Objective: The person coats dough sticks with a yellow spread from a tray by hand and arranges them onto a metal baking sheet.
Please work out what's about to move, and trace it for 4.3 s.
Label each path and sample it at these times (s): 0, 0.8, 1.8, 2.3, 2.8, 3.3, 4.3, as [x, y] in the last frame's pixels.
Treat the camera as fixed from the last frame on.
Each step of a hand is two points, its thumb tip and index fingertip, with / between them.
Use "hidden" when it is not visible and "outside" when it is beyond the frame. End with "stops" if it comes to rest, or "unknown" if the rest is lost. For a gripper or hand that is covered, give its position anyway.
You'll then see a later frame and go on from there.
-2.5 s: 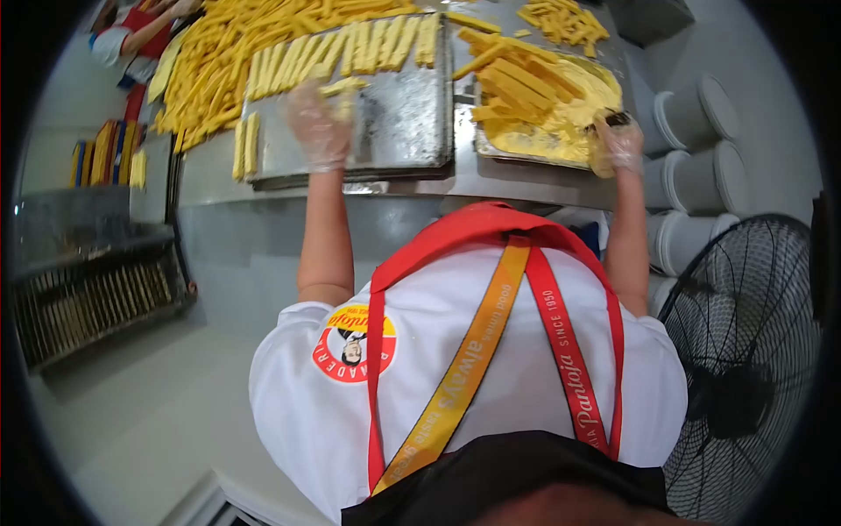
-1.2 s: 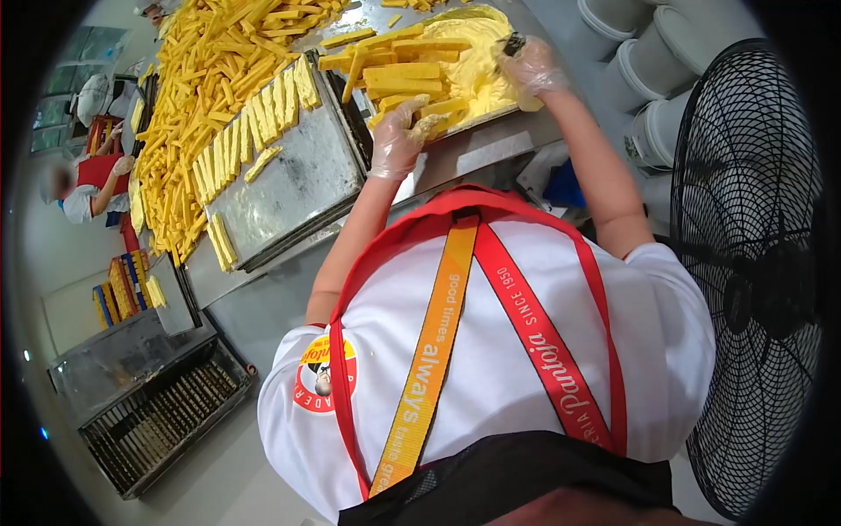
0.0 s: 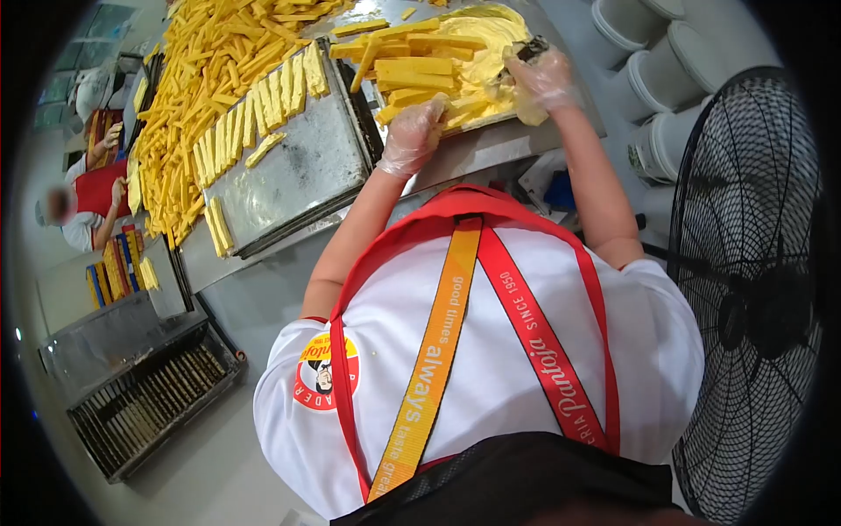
black-handled spatula: [526, 54] [526, 54] [503, 61] [489, 86] [514, 51] [486, 81] [532, 66]
yellow dough stick: [463, 109] [225, 214] stops
yellow dough stick: hidden hidden hidden hidden [348, 52] [407, 99] [445, 105]
left hand: [438, 122]/[446, 103] [235, 231]/[230, 237] [306, 127]/[273, 113] [364, 85]/[360, 57] [352, 55]/[315, 59] [415, 96]/[413, 80] [440, 116]/[425, 112]
right hand: [506, 61]/[521, 59] [507, 60]/[523, 55] [483, 65]/[495, 58] [477, 87]/[482, 80] [493, 56]/[502, 55] [476, 82]/[480, 74] [506, 70]/[512, 61]

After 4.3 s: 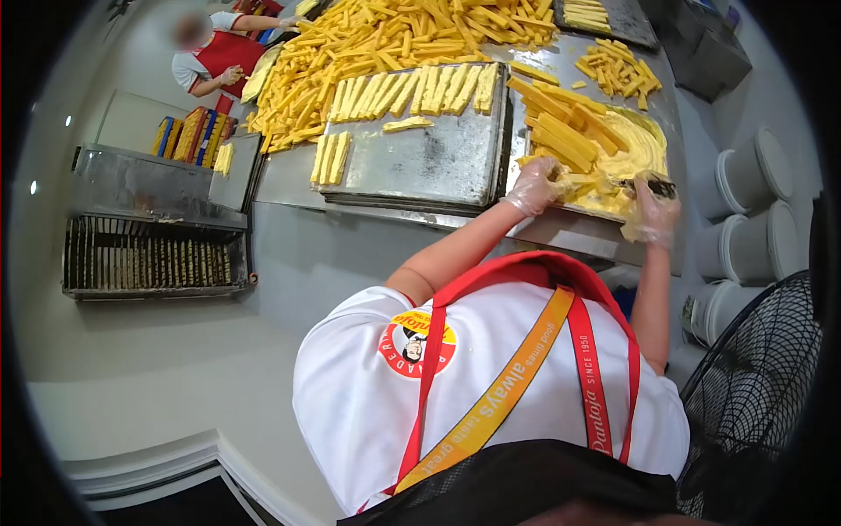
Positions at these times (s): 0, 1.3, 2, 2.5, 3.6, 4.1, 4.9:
black-handled spatula: [656, 188] [627, 186] [617, 175] [648, 166] [658, 185] [659, 191] [637, 176]
yellow dough stick: [578, 183] [348, 153] stops
yellow dough stick: hidden hidden [599, 126] [616, 137] [582, 188] [527, 151] [416, 152]
left hand: [569, 189]/[558, 178] [348, 174]/[329, 167] [587, 125]/[595, 116] [597, 137]/[591, 120] [578, 191]/[578, 181] [502, 170]/[498, 165] [405, 135]/[367, 130]
right hand: [635, 181]/[642, 176] [606, 188]/[615, 180] [605, 173]/[613, 164] [628, 171]/[632, 170] [642, 181]/[650, 185] [640, 185]/[652, 190] [617, 176]/[626, 178]

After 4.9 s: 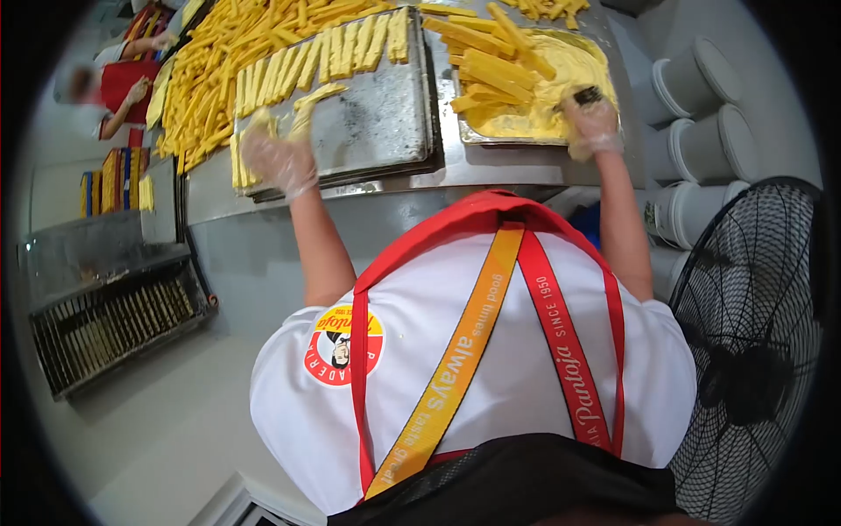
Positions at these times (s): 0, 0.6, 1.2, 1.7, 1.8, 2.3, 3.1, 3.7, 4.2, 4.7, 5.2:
black-handled spatula: [585, 97] [561, 107] [611, 91] [601, 107] [604, 106] [603, 95] [610, 101] [565, 113] [585, 76] [573, 100] [600, 86]
yellow dough stick: [333, 122] [274, 146] stops
yellow dough stick: hidden [452, 30] [531, 111] [529, 116] [526, 114] [533, 110] [337, 118] [282, 143] stops
yellow dough stick: hidden hidden hidden hidden hidden hidden hidden hidden [499, 17] [526, 27] [530, 105]
left hand: [318, 108]/[274, 115] [444, 35]/[447, 21] [516, 120]/[508, 87] [518, 120]/[507, 103] [514, 121]/[503, 106] [507, 122]/[516, 104] [341, 153]/[329, 149] [302, 143]/[278, 143] [490, 15]/[504, 0] [510, 24]/[504, 10] [506, 109]/[508, 96]
right hand: [563, 100]/[573, 101] [556, 100]/[562, 93] [592, 90]/[596, 85] [584, 103]/[587, 103] [585, 104]/[594, 104] [579, 97]/[577, 94] [586, 100]/[598, 108] [550, 112]/[555, 110] [569, 80]/[576, 81] [559, 100]/[564, 89] [583, 91]/[586, 91]

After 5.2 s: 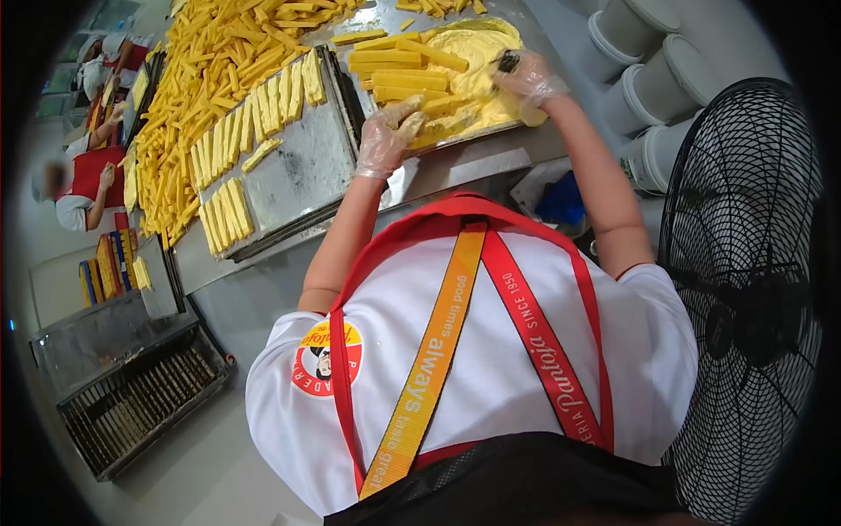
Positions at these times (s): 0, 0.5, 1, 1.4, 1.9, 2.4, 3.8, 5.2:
black-handled spatula: [507, 62] [507, 73] [505, 76] [516, 77] [501, 78] [482, 82] [511, 66] [530, 84]
yellow dough stick: [444, 105] [445, 110] [446, 120] [412, 129] [243, 199] stops
yellow dough stick: hidden hidden hidden hidden hidden hidden [447, 119] [255, 192]
left hand: [418, 118]/[419, 104] [432, 132]/[426, 108] [433, 132]/[426, 120] [392, 150]/[384, 142] [258, 221]/[248, 227] [349, 91]/[331, 73] [426, 131]/[423, 107] [260, 219]/[251, 217]
right hand: [490, 73]/[496, 72] [483, 81]/[483, 81] [481, 85]/[491, 80] [492, 85]/[508, 84] [481, 88]/[493, 78] [464, 86]/[473, 78] [487, 75]/[495, 69] [506, 86]/[519, 86]

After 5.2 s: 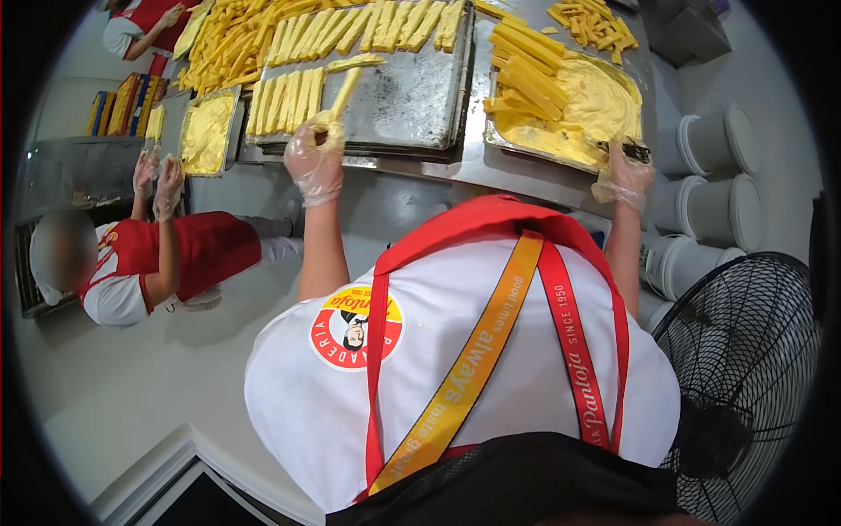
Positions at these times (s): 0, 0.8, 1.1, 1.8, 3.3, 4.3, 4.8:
black-handled spatula: [632, 151] [607, 127] [628, 121] [631, 137] [632, 132] [603, 123] [613, 119]
yellow dough stick: [344, 95] [325, 99] stops
yellow dough stick: hidden hidden [533, 90] [559, 128] [551, 138] [337, 96] [337, 96]
left hand: [335, 124]/[327, 117] [479, 91]/[480, 61] [517, 80]/[534, 73] [548, 134]/[551, 104] [537, 145]/[540, 143] [421, 96]/[401, 75] [528, 103]/[540, 89]
right hand: [613, 140]/[621, 147] [596, 119]/[605, 117] [608, 114]/[616, 119] [613, 133]/[619, 140] [609, 128]/[619, 143] [584, 119]/[595, 121] [597, 115]/[607, 111]

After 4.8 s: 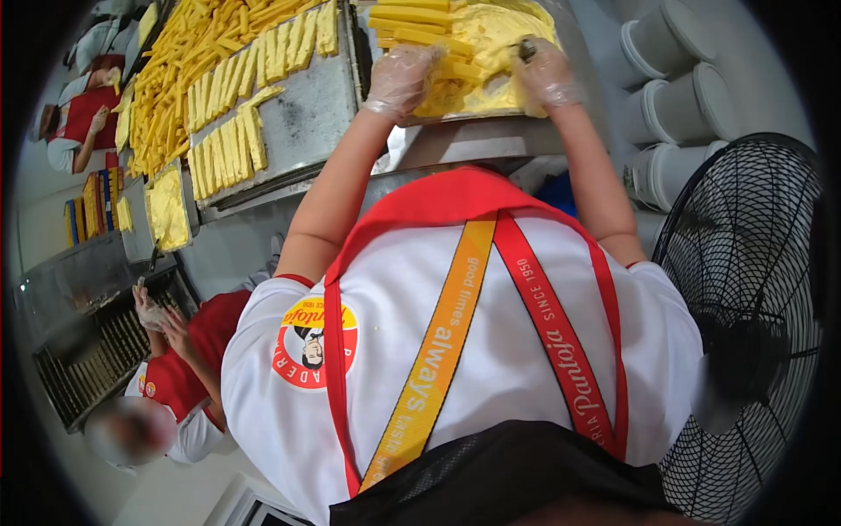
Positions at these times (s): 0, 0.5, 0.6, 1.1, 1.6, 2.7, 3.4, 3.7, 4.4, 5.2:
black-handled spatula: [526, 50] [543, 56] [543, 56] [545, 65] [542, 50] [547, 51] [503, 62] [527, 41] [538, 48] [542, 66]
yellow dough stick: [444, 68] [471, 87] [474, 85] [467, 85] [473, 86] [264, 137] [269, 133] stops
yellow dough stick: hidden hidden hidden hidden hidden hidden [416, 95] [431, 80] [461, 85] [460, 85]
left hand: [428, 71]/[435, 52] [452, 91]/[449, 57] [456, 93]/[448, 55] [452, 93]/[441, 80] [445, 101]/[457, 91] [274, 162]/[264, 166] [412, 88]/[401, 68] [415, 74]/[418, 63] [441, 100]/[432, 77] [448, 93]/[436, 80]
right hand: [505, 53]/[517, 44] [517, 59]/[517, 55] [518, 61]/[527, 59] [519, 66]/[522, 68] [513, 56]/[521, 53] [521, 57]/[538, 60] [487, 64]/[491, 54] [505, 44]/[516, 43] [514, 53]/[527, 43] [509, 78]/[518, 66]

